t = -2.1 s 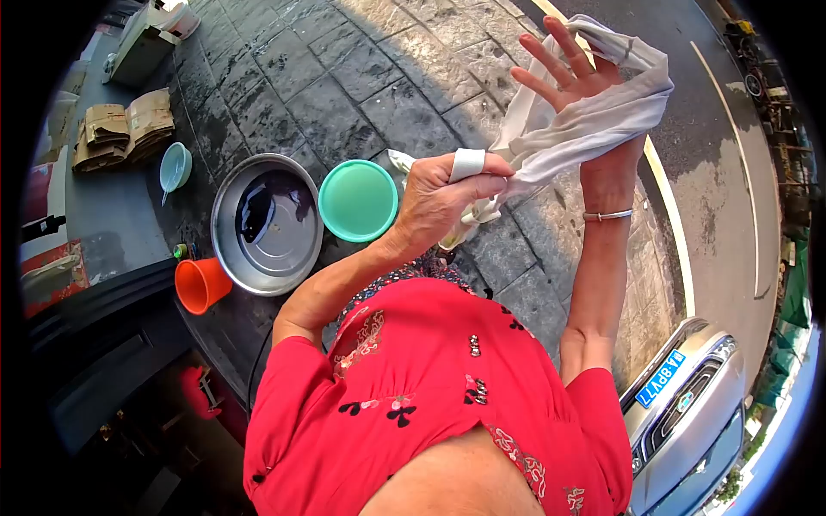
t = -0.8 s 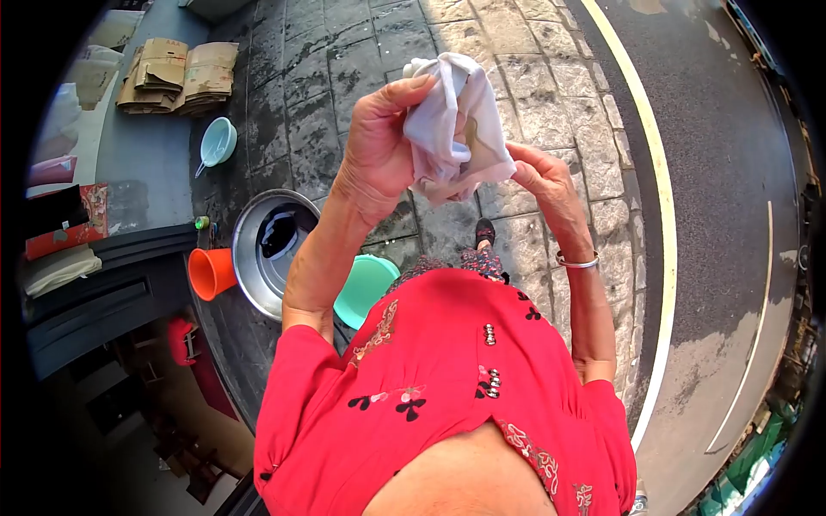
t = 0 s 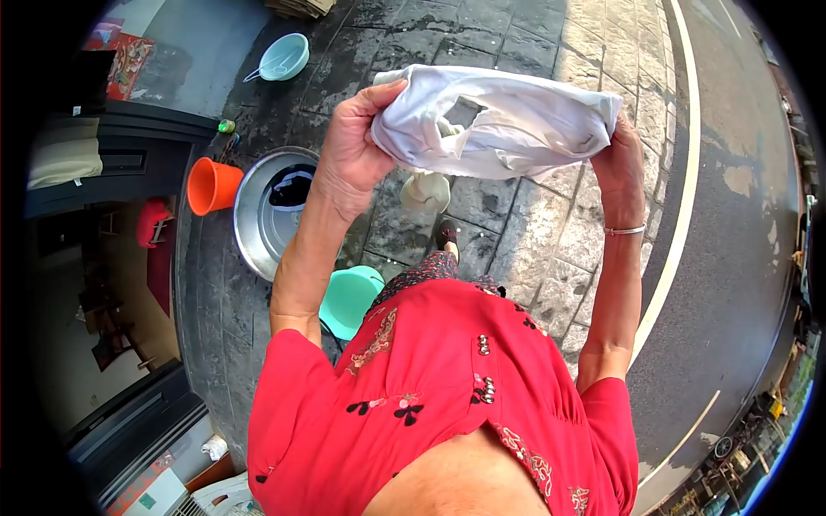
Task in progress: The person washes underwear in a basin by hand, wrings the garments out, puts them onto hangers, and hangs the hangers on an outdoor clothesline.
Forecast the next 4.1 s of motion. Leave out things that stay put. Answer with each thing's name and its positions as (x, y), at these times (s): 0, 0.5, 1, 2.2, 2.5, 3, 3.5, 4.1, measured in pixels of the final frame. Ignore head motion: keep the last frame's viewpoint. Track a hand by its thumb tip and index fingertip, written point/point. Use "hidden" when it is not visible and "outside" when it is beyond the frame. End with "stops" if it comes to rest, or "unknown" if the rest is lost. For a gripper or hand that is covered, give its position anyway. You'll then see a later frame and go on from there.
white underpants: (497, 123) outside outside outside outside outside outside outside
pale green bra: (426, 190) (401, 3) outside outside outside outside outside outside
left hand: (385, 85)/(410, 77) outside outside outside outside unknown
right hand: (610, 107)/(592, 96) outside outside unknown

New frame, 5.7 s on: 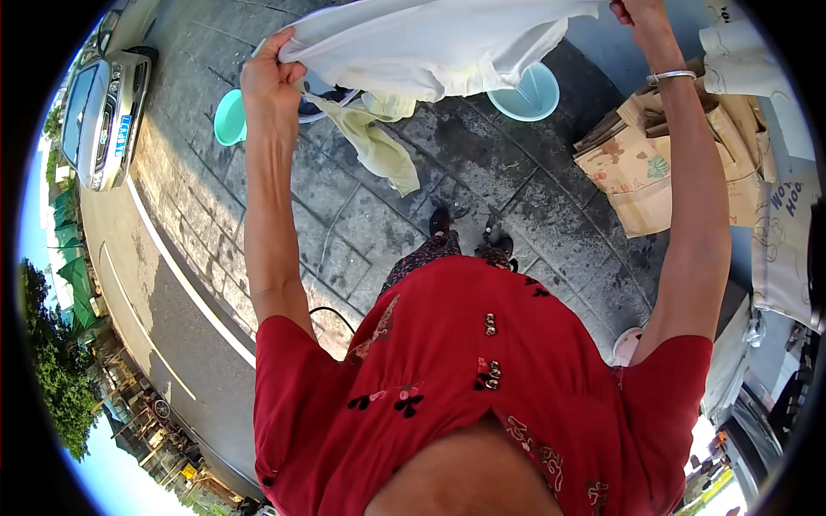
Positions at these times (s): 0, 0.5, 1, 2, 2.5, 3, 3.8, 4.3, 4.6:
white underpants: (432, 45) hidden hidden (370, 81) (365, 146) (405, 79) (351, 68) (351, 106) (344, 82)
pale green bra: (374, 139) hidden hidden (358, 67) (371, 128) (394, 76) (340, 64) (346, 92) (339, 70)
white wire hanger: (527, 88) (527, 88) (527, 88) (527, 88) (512, 64) (512, 73) (519, 63) (522, 55) (537, 110)
blue wire hanger: hidden (513, 74) (513, 74) (513, 74) (513, 74) (513, 74) (493, 80) (452, 93) (452, 93)

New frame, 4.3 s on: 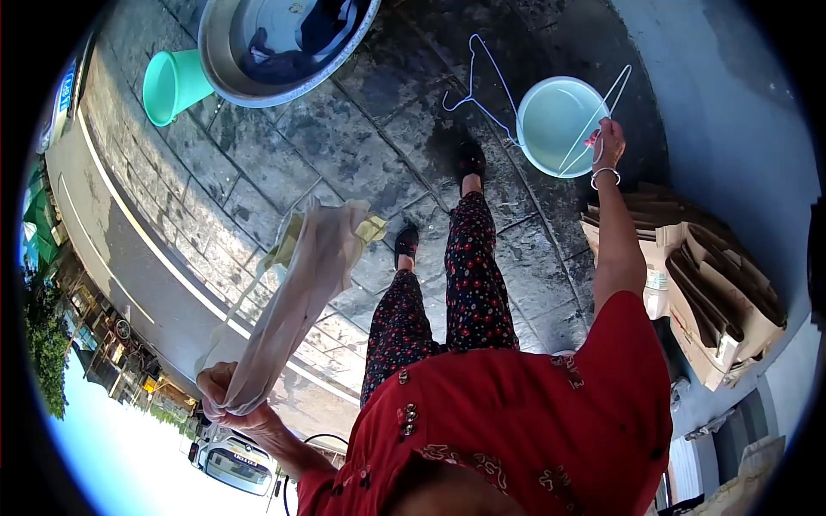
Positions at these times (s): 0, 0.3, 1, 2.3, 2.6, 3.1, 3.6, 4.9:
white underpants: (299, 294) (284, 327) outside outside outside outside outside outside
pale green bra: (287, 243) (266, 285) (256, 511) outside outside outside outside outside
white wire hanger: (598, 123) (572, 219) (436, 485) outside outside outside outside outside
left hand: (214, 385)/(218, 402) (205, 423)/(206, 424) outside outside outside outside outside outside
right hand: (603, 119)/(598, 120) (580, 161)/(576, 166) outside outside outside outside outside (550, 502)/(557, 500)

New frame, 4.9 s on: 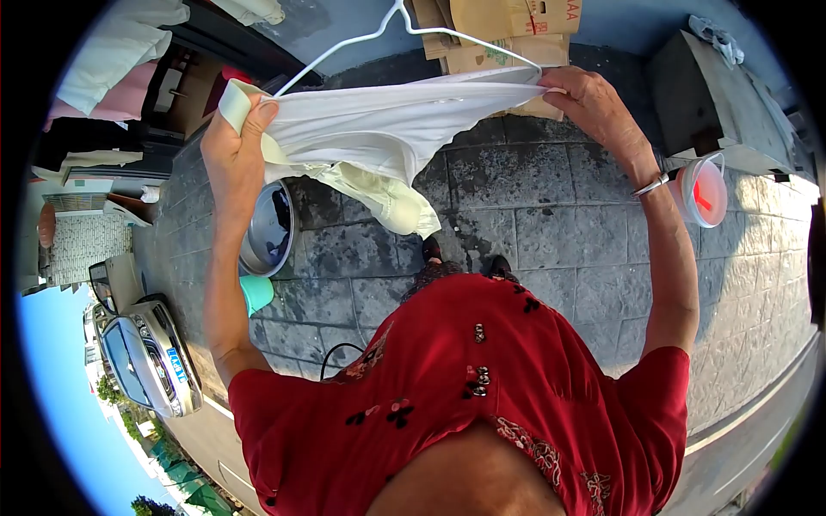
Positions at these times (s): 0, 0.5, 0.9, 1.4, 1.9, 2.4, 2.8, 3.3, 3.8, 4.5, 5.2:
white underpants: (394, 123) (416, 120) (390, 102) (397, 76) (417, 77) (477, 80) (473, 124) (450, 120) (471, 99) (556, 69) outside
pale green bra: (381, 193) (373, 191) (355, 179) (326, 184) (318, 177) (336, 171) (276, 162) (284, 124) (428, 213) (559, 196) (516, 89)
white wire hanger: (407, 54) (418, 53) (381, 15) (450, 11) (391, 8) (463, 33) (440, 92) (418, 91) (452, 71) (568, 37) outside
left hand: (270, 104)/(266, 101) (273, 92)/(278, 89) (256, 75)/(265, 71) (235, 66)/(247, 66) (280, 31)/(299, 24) (288, 70)/(287, 81) (286, 5)/(262, 36) (292, 72)/(269, 85) (363, 51)/(369, 44) outside unknown
right hand: (551, 96)/(544, 82) (500, 4)/outside outside outside/(605, 5) outside outside/(568, 3) (546, 63)/(547, 53) (515, 54)/(525, 59) (580, 39)/(582, 40) (680, 3)/outside (725, 54)/(721, 58)

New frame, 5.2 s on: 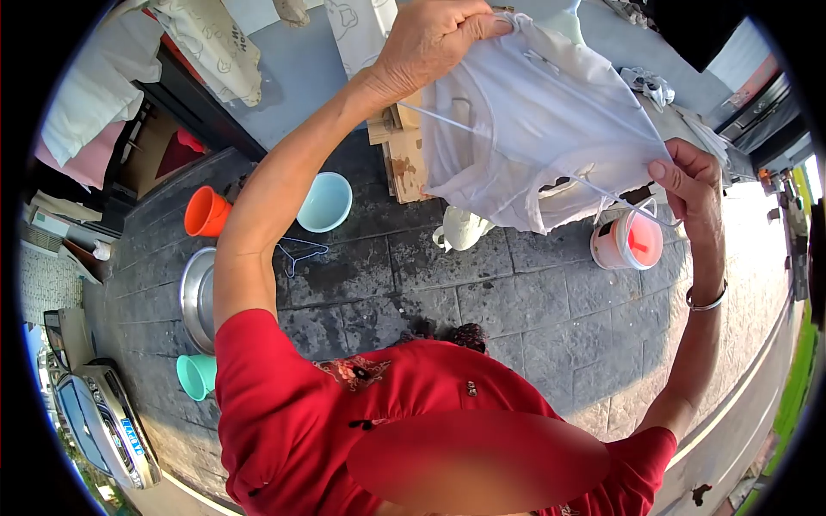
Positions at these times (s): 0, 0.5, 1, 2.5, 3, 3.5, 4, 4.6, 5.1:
white underpants: (536, 129) (630, 110) (690, 105) (715, 23) hidden hidden hidden hidden hidden
pale green bra: (462, 227) (532, 208) (594, 192) (568, 138) (644, 36) outside hidden hidden outside
white wire hanger: (549, 110) (637, 85) (692, 76) hidden hidden hidden hidden hidden hidden

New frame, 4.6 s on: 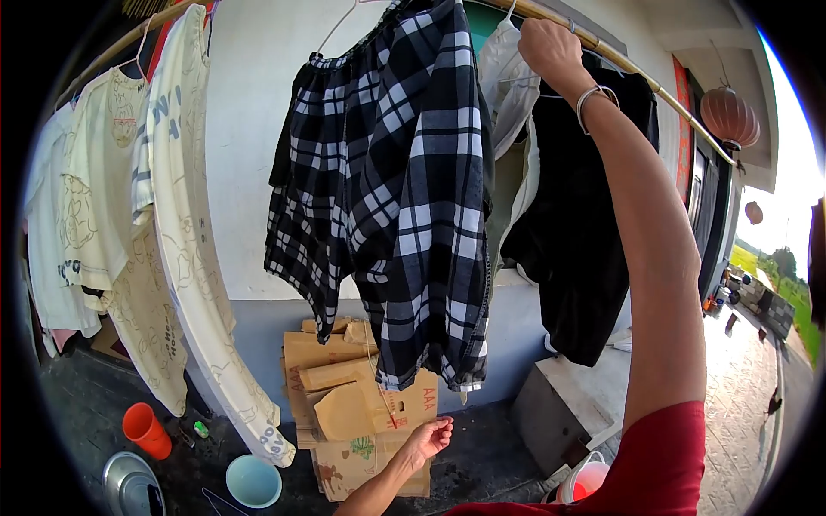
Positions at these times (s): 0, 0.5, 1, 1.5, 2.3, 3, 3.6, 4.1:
white underpants: (506, 84) (510, 105) (505, 100) (505, 100) hidden hidden hidden hidden
pale green bra: (514, 193) (498, 220) (466, 376) stops
white wire hanger: (511, 54) (516, 80) (516, 73) (516, 73) hidden hidden hidden hidden
left hand: (446, 421)/(450, 421) (417, 465)/(420, 466) (395, 489)/(398, 490) (413, 511)/(409, 511) (382, 512)/(384, 514) outside outside unknown
right hand: (533, 41)/(536, 43) (524, 47)/(544, 63) (609, 69)/(629, 68) (625, 82)/(629, 83) (632, 155)/(648, 140) (425, 497)/(413, 487) outside outside

